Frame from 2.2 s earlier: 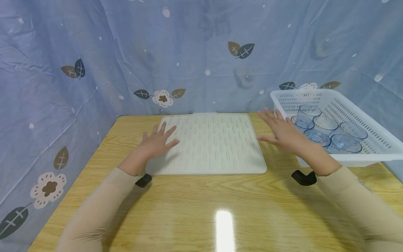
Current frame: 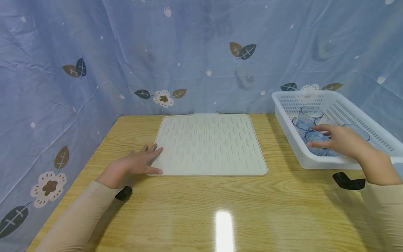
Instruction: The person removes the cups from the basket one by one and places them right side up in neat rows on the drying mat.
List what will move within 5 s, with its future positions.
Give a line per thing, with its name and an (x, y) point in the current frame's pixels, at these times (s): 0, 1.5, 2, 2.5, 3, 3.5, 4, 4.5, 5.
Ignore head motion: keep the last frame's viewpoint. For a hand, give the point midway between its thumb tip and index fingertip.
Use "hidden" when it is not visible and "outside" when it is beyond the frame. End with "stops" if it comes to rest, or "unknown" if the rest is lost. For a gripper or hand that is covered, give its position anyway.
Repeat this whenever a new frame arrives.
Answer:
clear blue glass cup: (315, 143) (313, 143) (312, 142) (313, 139) (313, 137) (314, 133) (315, 129) (315, 123) (314, 116)
right hand: (312, 136) (311, 143) (310, 143) (312, 137) (311, 135) (310, 130) (310, 125) (315, 115) (312, 110)

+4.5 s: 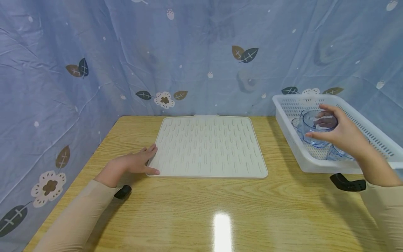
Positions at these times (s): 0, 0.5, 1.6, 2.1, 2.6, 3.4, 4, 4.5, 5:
clear blue glass cup: (316, 127) (316, 120) (275, 118) (258, 117) (235, 120) (208, 129) (194, 131) (187, 131) (182, 131)
right hand: (316, 119) (312, 113) (272, 111) (255, 110) (233, 114) (205, 124) (190, 126) (184, 126) (179, 126)

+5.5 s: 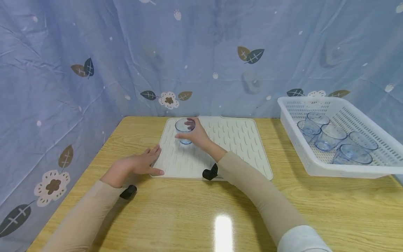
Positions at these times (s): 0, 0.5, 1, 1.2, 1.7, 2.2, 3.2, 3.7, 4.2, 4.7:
right hand: (182, 126) (180, 126) (179, 127) (179, 128) (179, 128) (179, 128) (193, 128) (206, 127) (224, 126) (250, 123)

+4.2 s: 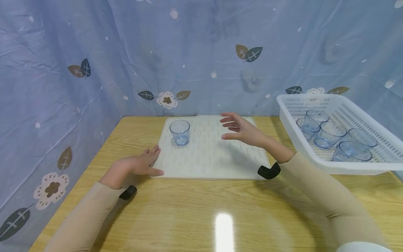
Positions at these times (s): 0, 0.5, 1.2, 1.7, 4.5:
right hand: (223, 125) (249, 122) (273, 122) (299, 128) (353, 153)

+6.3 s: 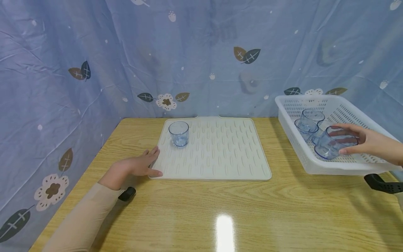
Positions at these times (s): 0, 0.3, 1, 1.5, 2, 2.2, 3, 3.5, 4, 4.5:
clear blue glass cup: (336, 143) (336, 140) (342, 132) (327, 129) (308, 124) (298, 123) (273, 121) (258, 120) (240, 121) (227, 118)
right hand: (334, 137) (335, 134) (338, 126) (323, 125) (305, 119) (296, 118) (269, 115) (253, 114) (237, 115) (225, 114)

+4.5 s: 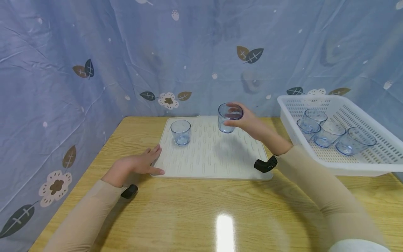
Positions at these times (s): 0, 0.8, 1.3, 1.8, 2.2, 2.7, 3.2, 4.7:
clear blue glass cup: (229, 118) (216, 126) (212, 131) stops
right hand: (227, 113) (213, 122) (209, 127) (208, 129) (209, 130) (209, 130) (212, 129) (249, 121)

